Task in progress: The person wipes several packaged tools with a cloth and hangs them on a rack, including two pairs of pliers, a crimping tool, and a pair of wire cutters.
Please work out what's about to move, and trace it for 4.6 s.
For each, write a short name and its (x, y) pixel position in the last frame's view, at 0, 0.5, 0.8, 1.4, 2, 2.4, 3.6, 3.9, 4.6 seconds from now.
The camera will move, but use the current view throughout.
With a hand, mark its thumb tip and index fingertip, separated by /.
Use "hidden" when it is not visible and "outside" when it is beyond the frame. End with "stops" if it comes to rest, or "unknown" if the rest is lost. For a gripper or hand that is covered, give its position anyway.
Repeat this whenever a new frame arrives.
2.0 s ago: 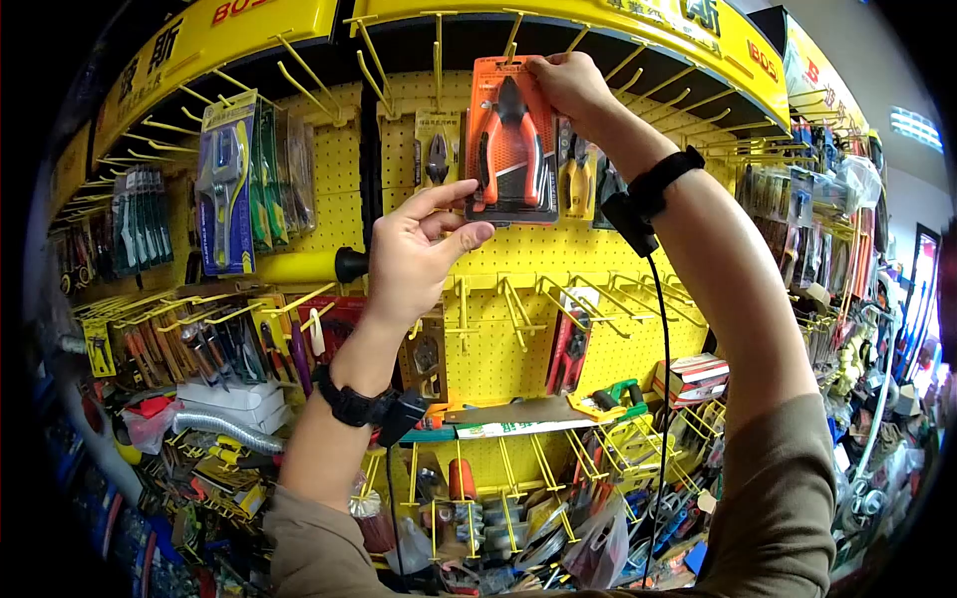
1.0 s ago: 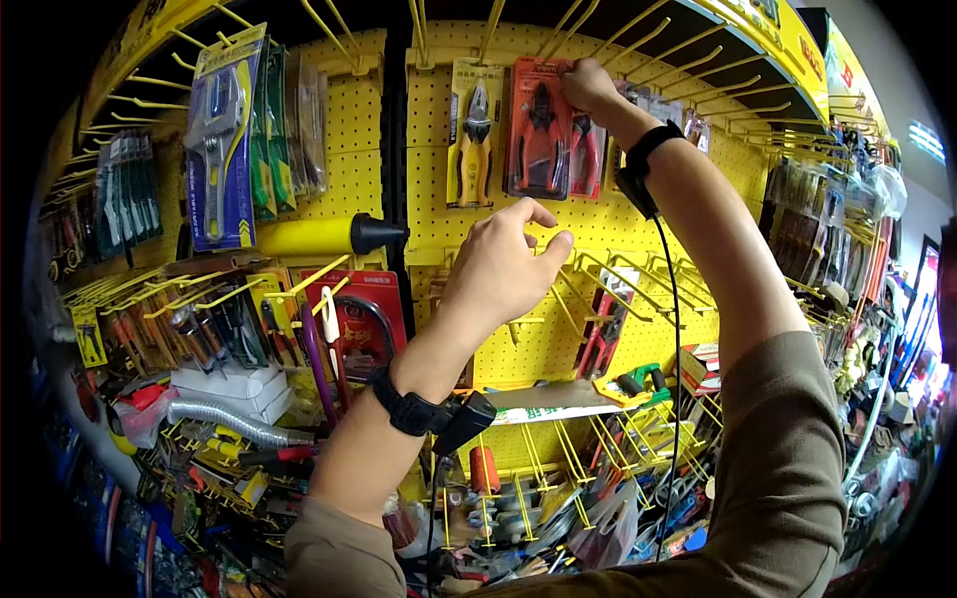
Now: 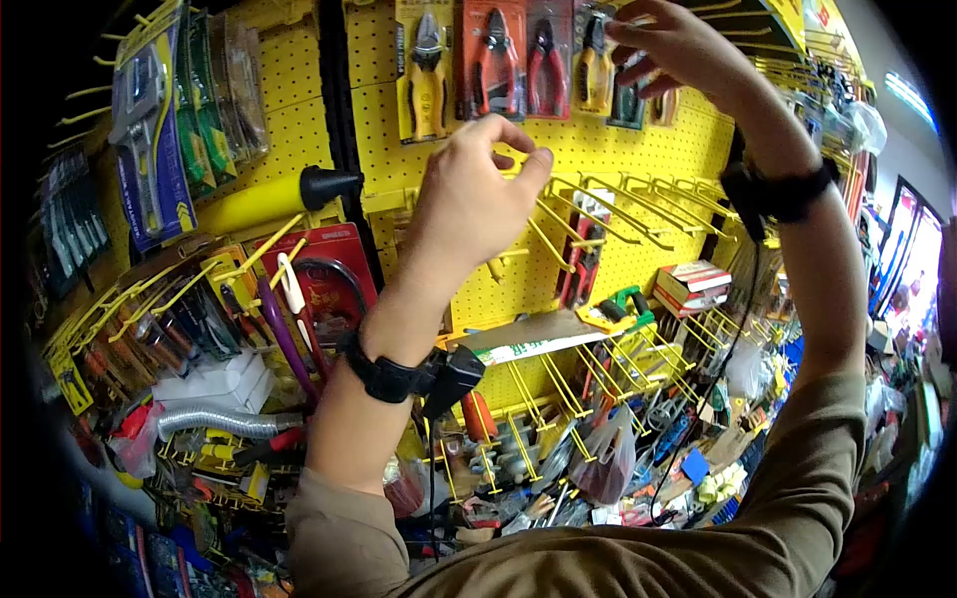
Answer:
orange Asaki pliers in orange blister pack: hidden hidden hidden (589, 596) (589, 596) (594, 589) outside (607, 578) (614, 548)
blue cloth: hidden (681, 579) (681, 579) (681, 579) (681, 579) (680, 578) (680, 578) (685, 551) (620, 515)
left hand: (543, 152)/(519, 149) (563, 203)/(576, 184) (712, 459)/(716, 440) (632, 541)/(629, 534) (601, 562)/(603, 557) (604, 594)/(605, 589) outside (611, 576)/(607, 576) (639, 500)/(642, 496)
right hand: (608, 25)/(615, 24) (850, 386)/(844, 356) (796, 476)/(795, 474) (703, 567)/(712, 561) (688, 568)/(694, 567) (688, 563)/(688, 568) (691, 564)/(690, 567) (696, 549)/(694, 550) (639, 513)/(632, 512)

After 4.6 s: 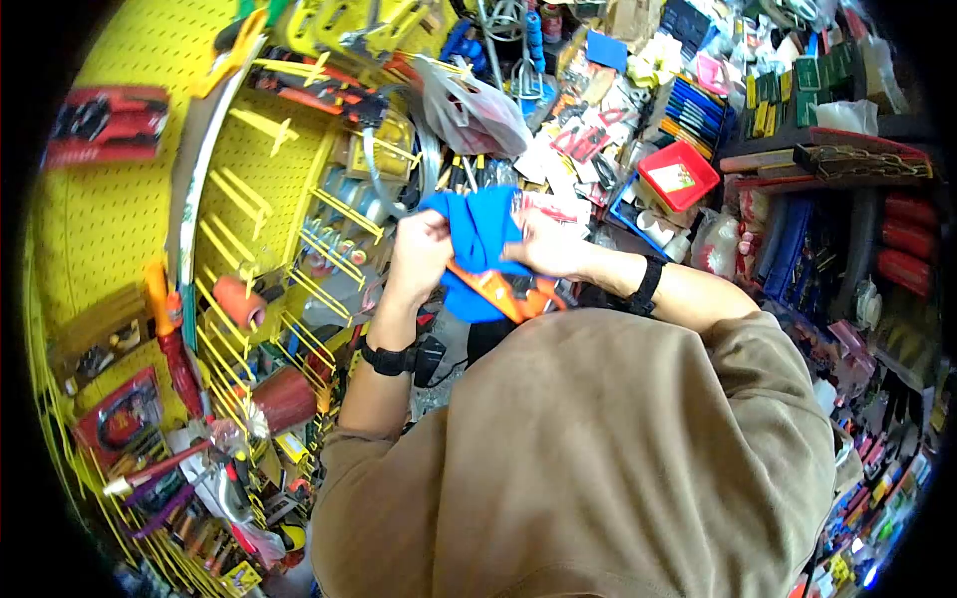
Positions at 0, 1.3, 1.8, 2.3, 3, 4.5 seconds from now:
orange Asaki pliers in orange blister pack: (505, 295) (485, 297) (478, 273) (490, 298) (503, 282) (538, 253)
blue cloth: (478, 244) (478, 262) (503, 220) (424, 261) (428, 224) (537, 196)
left hand: (472, 227)/(476, 215) (395, 210)/(444, 199) (383, 218)/(445, 192) (473, 272)/(476, 209) (341, 195)/(335, 188) (518, 193)/(540, 170)
right hand: (487, 250)/(481, 247) (478, 275)/(452, 275) (488, 246)/(521, 259) (455, 307)/(417, 261) (436, 204)/(450, 173) (545, 189)/(550, 184)

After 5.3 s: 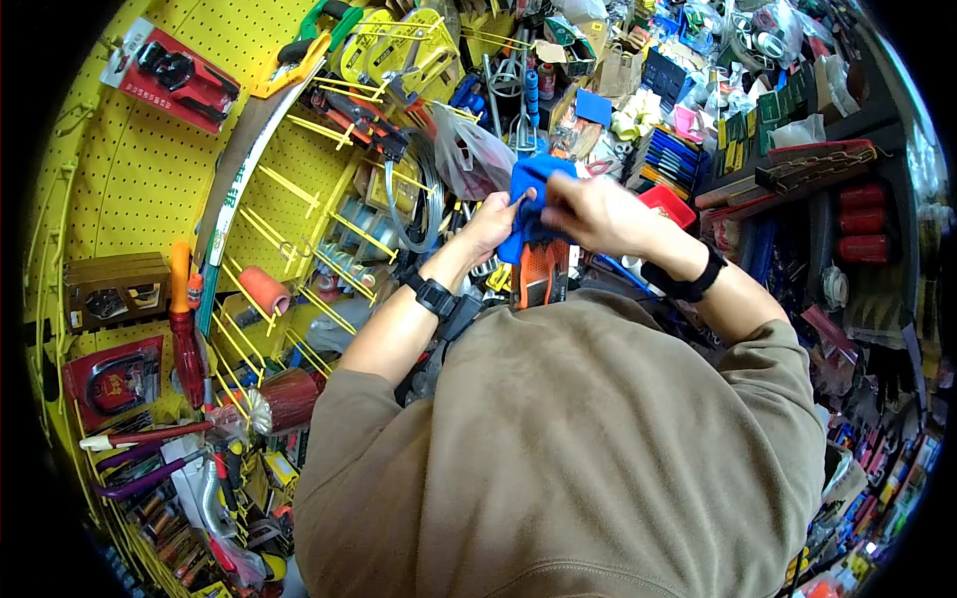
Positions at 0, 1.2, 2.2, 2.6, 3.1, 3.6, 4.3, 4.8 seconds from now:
orange Asaki pliers in orange blister pack: (541, 251) (543, 271) (497, 228) (487, 193) (514, 146) (530, 180) (673, 280) (874, 133)
blue cloth: (535, 202) (568, 230) (432, 211) (438, 168) (502, 204) (469, 208) (363, 288) (304, 355)
left hand: (537, 193)/(548, 202) (578, 225)/(538, 156) (448, 183)/(476, 155) (486, 173)/(510, 151) (551, 200)/(559, 170) (505, 186)/(507, 144) (366, 291)/(358, 248) (360, 351)/(338, 275)
right hand: (553, 218)/(558, 204) (546, 165)/(551, 163) (527, 215)/(518, 206) (490, 220)/(515, 168) (537, 170)/(548, 142) (549, 169)/(521, 172) (706, 269)/(676, 269) (907, 135)/(889, 113)

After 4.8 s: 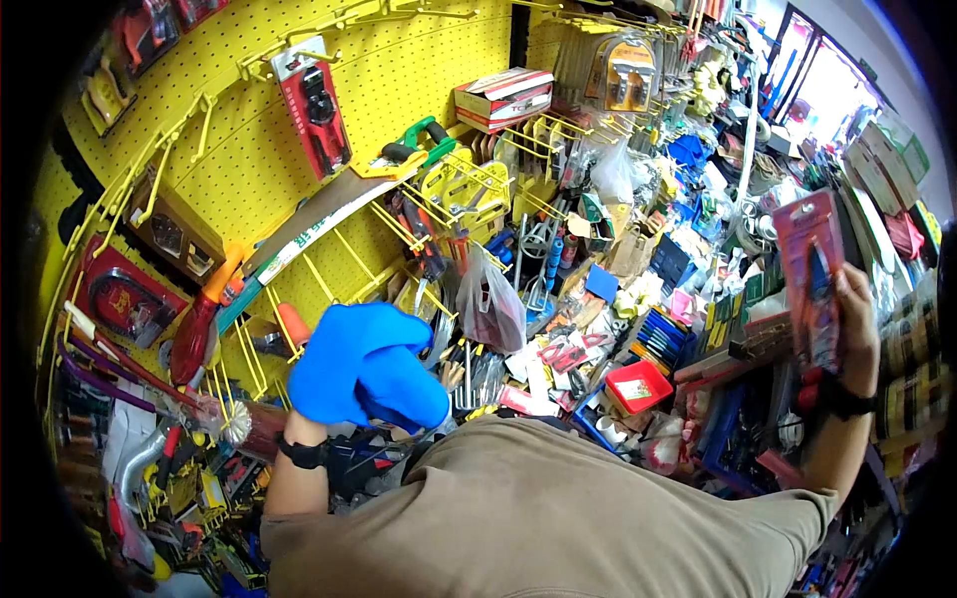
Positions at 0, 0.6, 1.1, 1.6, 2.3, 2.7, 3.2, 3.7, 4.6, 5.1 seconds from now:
orange Asaki pliers in orange blister pack: (813, 281) (684, 237) (441, 194) (369, 219) (190, 180) hidden hidden hidden hidden hidden
blue cloth: (366, 368) (427, 293) (380, 360) (379, 411) (295, 383) (111, 237) (80, 145) (109, 274) (123, 399) (502, 347)
left hand: (411, 381)/(417, 325) (466, 264)/(447, 203) (414, 323)/(397, 251) (342, 365)/(484, 366) (193, 343)/(275, 278) unknown
right hand: (841, 271)/(829, 260) (438, 266)/(420, 262) (472, 170)/(440, 166) (377, 198)/(362, 192) unknown

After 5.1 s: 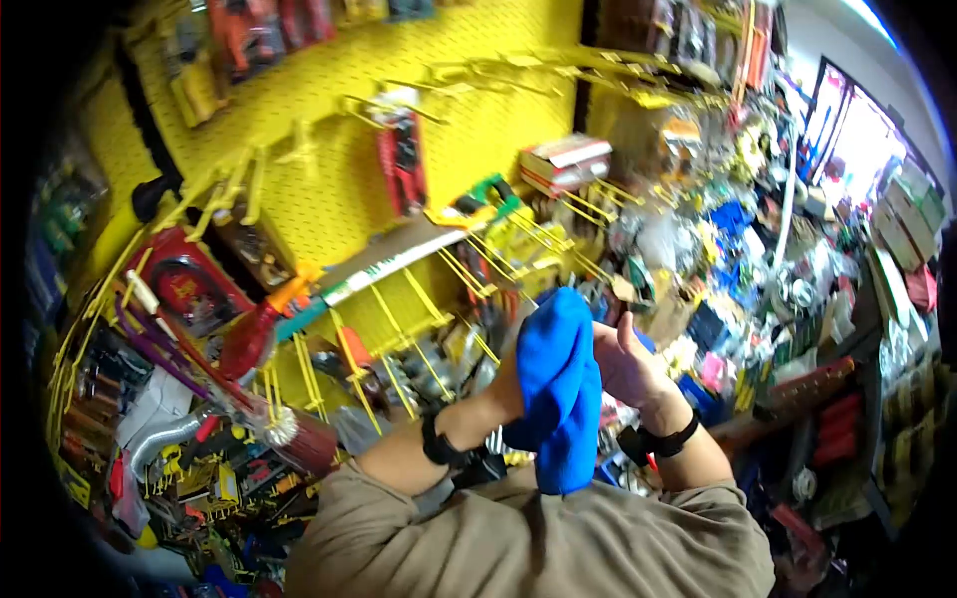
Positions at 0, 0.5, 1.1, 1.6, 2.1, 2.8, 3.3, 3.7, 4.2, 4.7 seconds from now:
blue cloth: (559, 386) (697, 415) (693, 456) (695, 473) (676, 494) (667, 479) (615, 395) (590, 387) (566, 387) (650, 348)
cutters in red and white blister pack: hidden hidden (562, 449) (562, 449) (564, 449) (570, 446) (567, 436) (546, 432) (534, 474) (552, 414)
left hand: (587, 362)/(598, 333) (673, 376)/(697, 388) (579, 453)/(581, 456) (572, 439)/(574, 432) (562, 447)/(570, 441) (557, 452)/(572, 433) (568, 423)/(584, 420) (534, 428)/(563, 425) (539, 419)/(543, 395) (535, 433)/(567, 388)
right hand: (626, 310)/(560, 327) (726, 407)/(705, 395) (693, 445)/(681, 438) (718, 473)/(707, 467) (694, 493)/(682, 492) (699, 476)/(686, 473) (602, 378)/(612, 366) (569, 377)/(563, 361) (548, 409)/(562, 353) (613, 338)/(616, 316)

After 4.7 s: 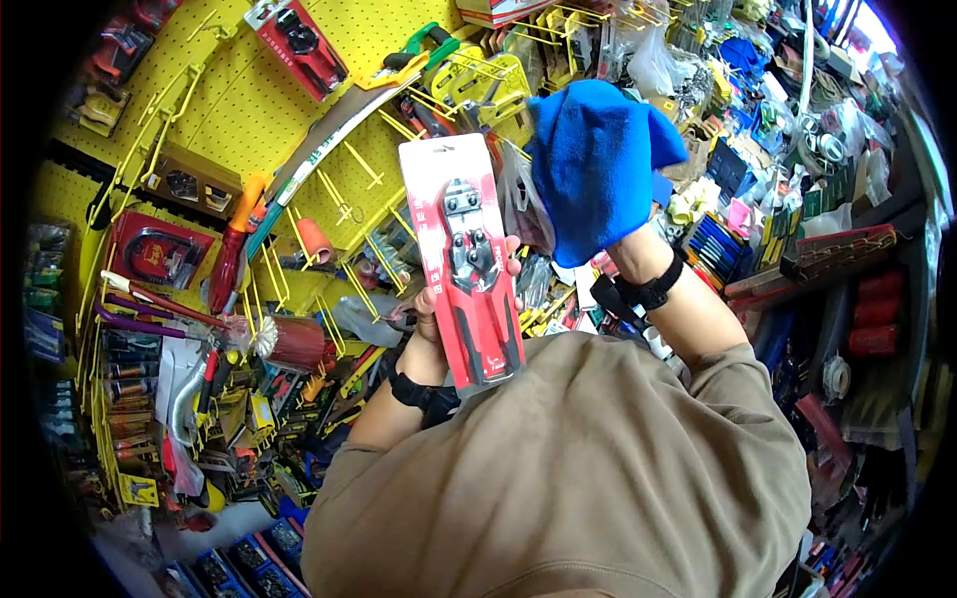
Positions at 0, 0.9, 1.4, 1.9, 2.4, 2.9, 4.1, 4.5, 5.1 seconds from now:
blue cloth: (601, 164) (522, 231) (563, 287) (561, 257) (575, 275) (550, 249) (554, 242) (543, 259) (539, 268)
cutters in red and white blister pack: (465, 262) (468, 257) (471, 266) (467, 224) (501, 249) (475, 193) (435, 159) (434, 169) (449, 175)
left hand: (429, 290)/(495, 227) (386, 142)/(414, 132) (420, 181)/(422, 163) (402, 164)/(403, 149) (440, 163)/(444, 155) (447, 175)/(502, 163) (408, 123)/(425, 100) (388, 138)/(420, 110) (431, 145)/(447, 124)
right hand: (542, 154)/(544, 126) (487, 182)/(443, 200) (516, 269)/(489, 283) (518, 239)/(489, 222) (532, 210)/(482, 237) (520, 267)/(508, 212) (535, 232)/(544, 203) (527, 232)/(534, 210) (538, 239)/(543, 230)

